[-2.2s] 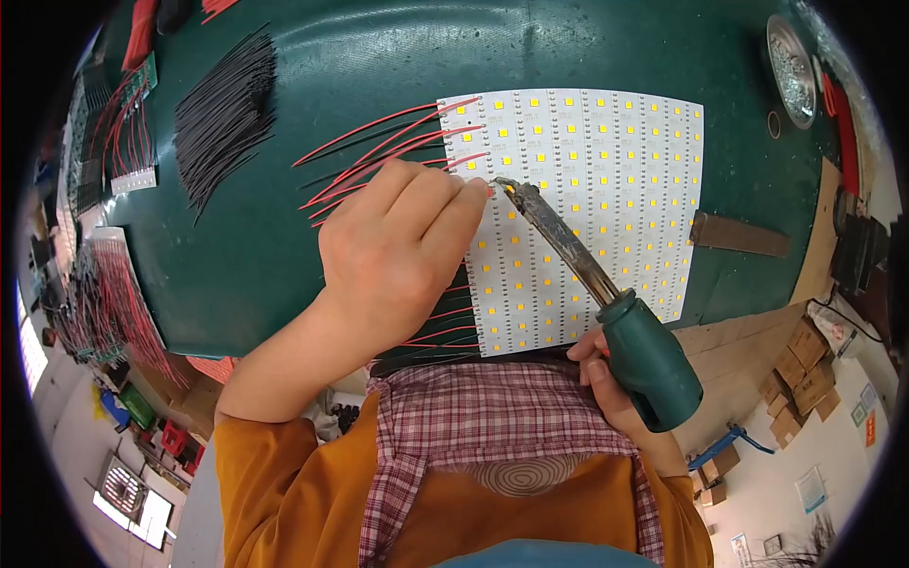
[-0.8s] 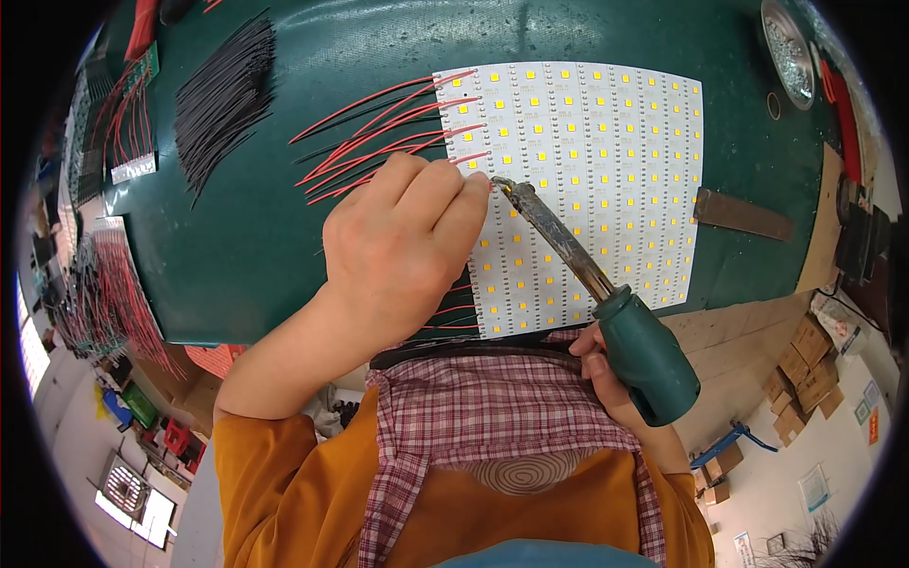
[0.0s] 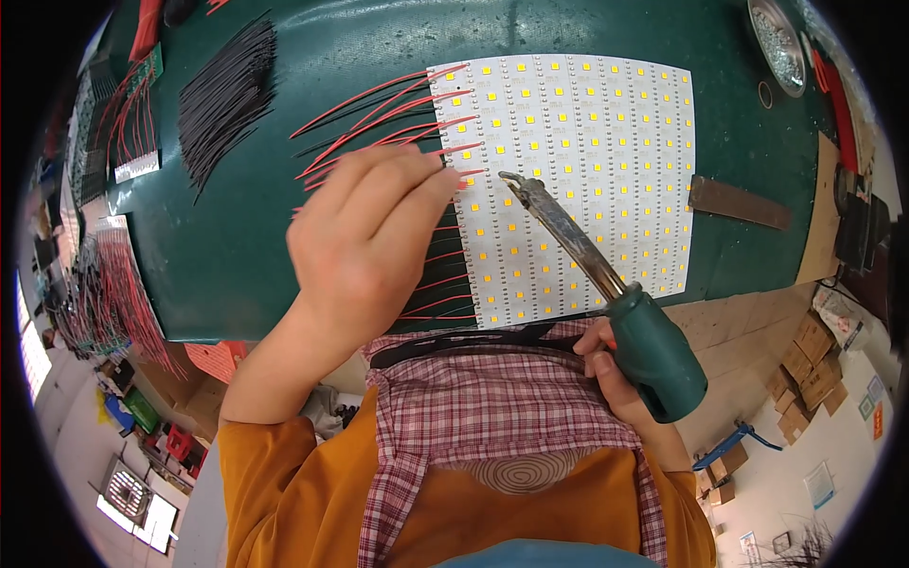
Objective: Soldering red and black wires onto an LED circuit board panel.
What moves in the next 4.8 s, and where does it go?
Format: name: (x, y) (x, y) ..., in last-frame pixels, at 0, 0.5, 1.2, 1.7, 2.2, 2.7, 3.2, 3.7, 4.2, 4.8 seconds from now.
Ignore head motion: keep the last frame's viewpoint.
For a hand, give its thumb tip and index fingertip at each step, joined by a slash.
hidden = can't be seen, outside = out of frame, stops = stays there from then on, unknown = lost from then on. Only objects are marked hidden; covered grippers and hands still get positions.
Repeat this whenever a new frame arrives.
green-handled soldering gun: (631, 310) (621, 321) (624, 320) (618, 327) (631, 325) (616, 338) (609, 336) (618, 338) (611, 342) (632, 336)
small bunch of red wires: (452, 159) (485, 197) (486, 192) (487, 216) (485, 213) (484, 237) (481, 232) (471, 224) (483, 248) hidden
left hand: (433, 204)/(447, 170) (450, 222)/(474, 198) (448, 218)/(473, 193) (453, 238)/(475, 213) (454, 242)/(477, 216) (455, 265)/(475, 241) (454, 264)/(473, 234) (451, 259)/(470, 228) (448, 269)/(474, 249) (454, 278)/(480, 252)
right hand: (583, 355)/(595, 324) (596, 357)/(586, 325) (601, 340)/(584, 343) (577, 363)/(580, 351) (581, 369)/(579, 359) (583, 369)/(582, 353) (573, 367)/(577, 350) (580, 372)/(582, 353) (585, 366)/(585, 357) (592, 371)/(591, 352)

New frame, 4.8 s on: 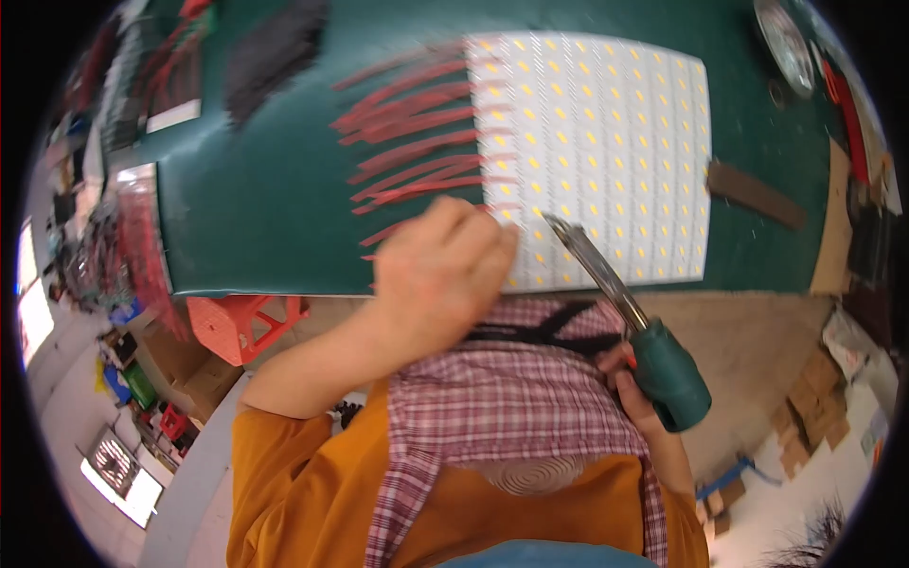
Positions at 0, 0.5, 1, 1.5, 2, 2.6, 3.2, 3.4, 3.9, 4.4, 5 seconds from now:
green-handled soldering gun: (649, 339) (663, 307) (656, 305) (664, 311) (656, 325) (635, 346) (643, 343) (642, 343) (633, 349) (640, 346) (677, 275)
few red wires: hidden hidden hidden hidden hidden (517, 243) (519, 236) (513, 235) (521, 250) (523, 248) (464, 269)
left hand: (481, 257)/(510, 232) outside outside outside outside (487, 266)/(504, 244) (486, 255)/(509, 236) (488, 257)/(506, 238) (493, 266)/(510, 249) (490, 258)/(515, 246) (374, 91)/(377, 75)
right hand: (607, 373)/(607, 354) (620, 347)/(626, 316) (612, 343)/(610, 331) (610, 355)/(621, 318) (608, 358)/(610, 327) (607, 371)/(609, 356) (599, 377)/(604, 358) (600, 376)/(602, 359) (597, 387)/(607, 358) (608, 370)/(614, 354) (640, 325)/(645, 290)

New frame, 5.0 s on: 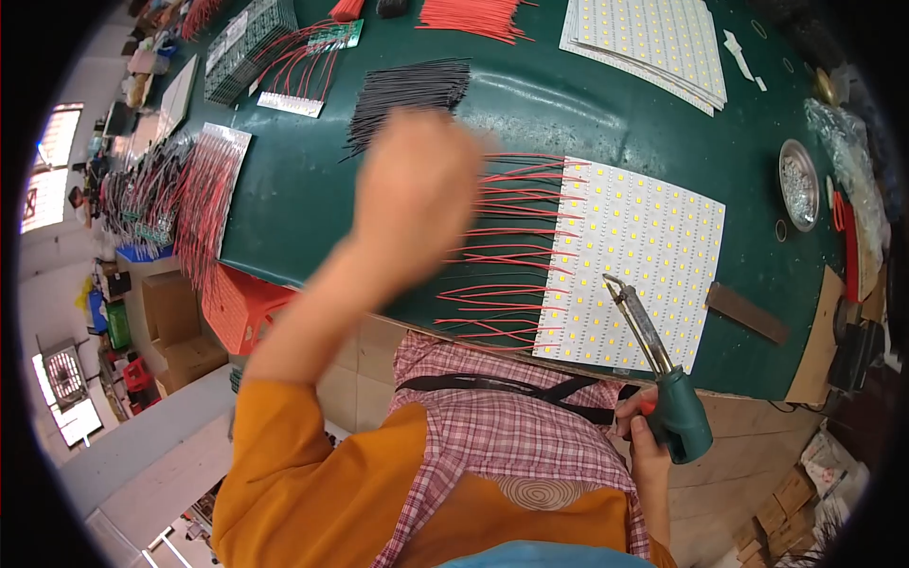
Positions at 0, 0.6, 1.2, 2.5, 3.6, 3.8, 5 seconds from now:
green-handled soldering gun: (670, 382) (664, 371) (662, 375) (675, 296) (637, 353) (677, 345) (663, 354)
small bunch of black wires: hidden (438, 74) (421, 62) (572, 182) (573, 189) stops
left hand: (471, 171)/(478, 157) (412, 79)/(415, 64) (401, 63)/(403, 55) (538, 176)/(556, 160) (540, 211)/(570, 182) (538, 211)/(566, 183) (538, 206)/(561, 183)
right hand: (630, 420)/(640, 392) (619, 411)/(631, 376) (616, 414)/(630, 379) (631, 356)/(629, 333) (603, 386)/(609, 364) (609, 392)/(618, 363) (606, 397)/(610, 372)

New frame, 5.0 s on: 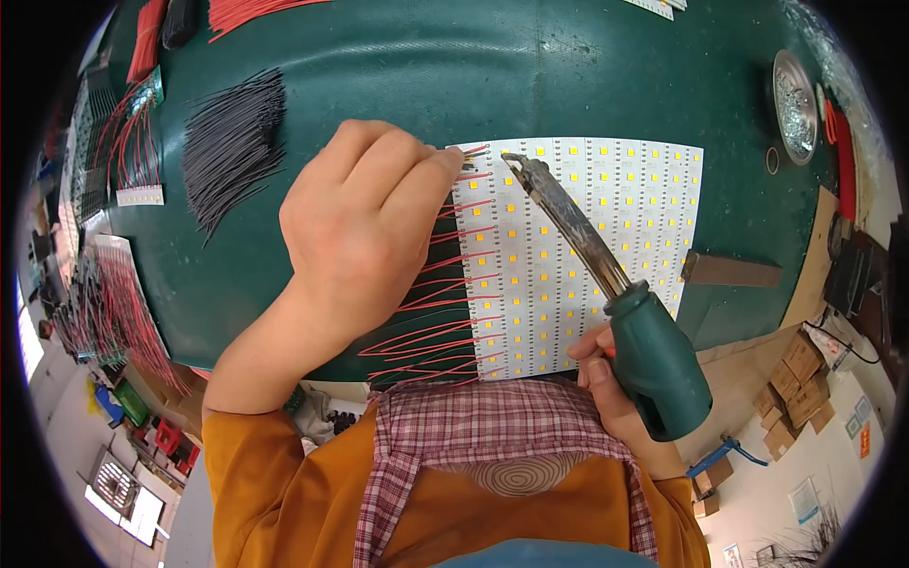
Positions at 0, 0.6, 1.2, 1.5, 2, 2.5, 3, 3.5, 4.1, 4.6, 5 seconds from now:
green-handled soldering gun: (632, 310) (621, 298) (615, 305) (654, 304) (639, 314) (627, 318) (620, 321) (629, 319) (621, 335) (641, 331) (631, 336)
small bunch of black wires: (467, 160) (484, 160) (490, 168) (491, 167) (378, 118) (493, 200) (501, 192) (498, 190) (500, 215) (503, 210) (496, 223)
left hand: (435, 191)/(454, 159) (445, 192)/(463, 162) (455, 200)/(472, 173) (456, 199)/(473, 171) (350, 157)/(371, 123) (457, 223)/(476, 197) (467, 211)/(488, 194) (464, 210)/(487, 189) (460, 227)/(484, 210) (466, 226)/(491, 208) (462, 239)/(486, 212)
right hand: (575, 364)/(574, 340) (570, 363)/(569, 334) (567, 371)/(563, 341) (590, 361)/(587, 337) (587, 368)/(586, 343) (577, 372)/(580, 341) (591, 367)/(589, 336) (580, 375)/(580, 344) (580, 376)/(586, 349) (587, 379)/(587, 345) (583, 384)/(585, 351)

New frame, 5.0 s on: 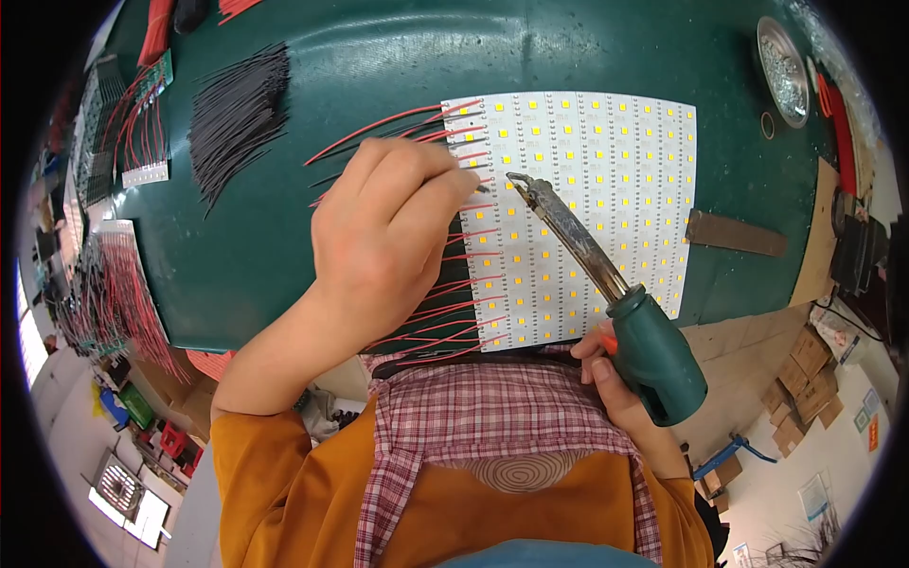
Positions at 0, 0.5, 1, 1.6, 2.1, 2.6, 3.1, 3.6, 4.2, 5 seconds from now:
green-handled soldering gun: (631, 312) (616, 318) (631, 313) (617, 330) (629, 328) (601, 322) (623, 314) (616, 334) (627, 328) (611, 344)
small bunch of black wires: (480, 187) (491, 193) (490, 191) (490, 211) (491, 209) (488, 205) (490, 198) (491, 227) (489, 219) (495, 240)
left hand: (447, 207)/(469, 176) (455, 210)/(480, 191) (458, 208)/(479, 191) (454, 229)/(478, 212) (459, 227)/(480, 210) (461, 235)/(479, 209) (461, 224)/(474, 201) (454, 243)/(479, 231) (457, 250)/(478, 225) (463, 270)/(487, 245)
right hand: (582, 364)/(582, 329) (569, 361)/(582, 334) (586, 367)/(589, 330) (589, 369)/(585, 340) (579, 372)/(577, 348) (572, 361)/(575, 343) (583, 365)/(584, 331) (592, 360)/(582, 345) (587, 365)/(579, 346) (574, 377)/(574, 355)

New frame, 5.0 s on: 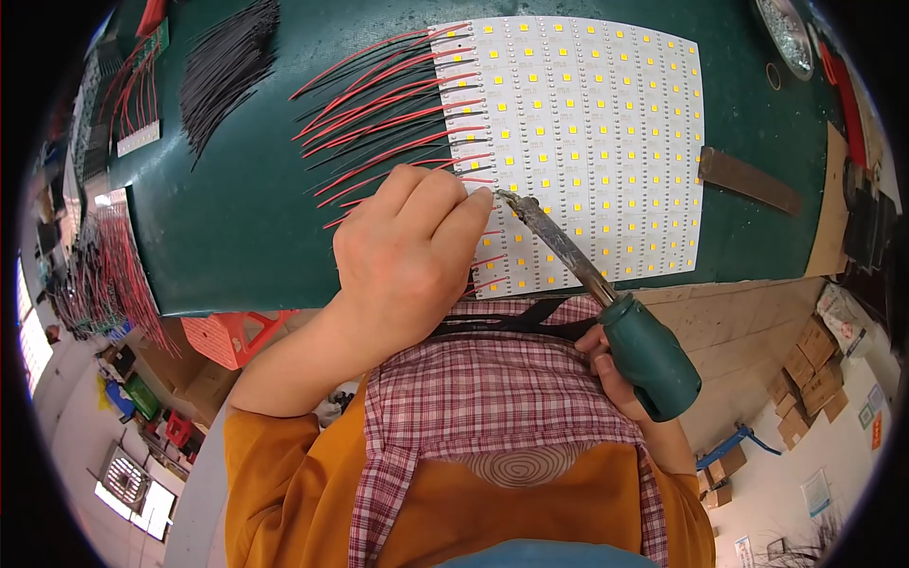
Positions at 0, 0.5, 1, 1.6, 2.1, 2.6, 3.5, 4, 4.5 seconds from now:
green-handled soldering gun: (622, 318) (642, 306) (644, 286) (640, 288) (635, 290) (626, 312) (609, 322) (622, 321) (615, 329)
few black wires: hidden hidden hidden outside (232, 10) (423, 170) (487, 211) (483, 212) (488, 231)
left hand: (460, 226)/(483, 196) (460, 217)/(477, 195) (245, 18)/outside (230, 11)/(231, 2) (205, 32)/(212, 20) (372, 200)/(400, 159) (459, 244)/(475, 215) (448, 237)/(472, 213) (453, 253)/(477, 234)
right hand: (582, 353)/(582, 329) (598, 352)/(595, 324) (600, 331)/(599, 295) (591, 340)/(595, 303) (597, 332)/(596, 301) (588, 346)/(591, 312) (592, 341)/(589, 328) (587, 354)/(589, 337) (596, 349)/(591, 334)

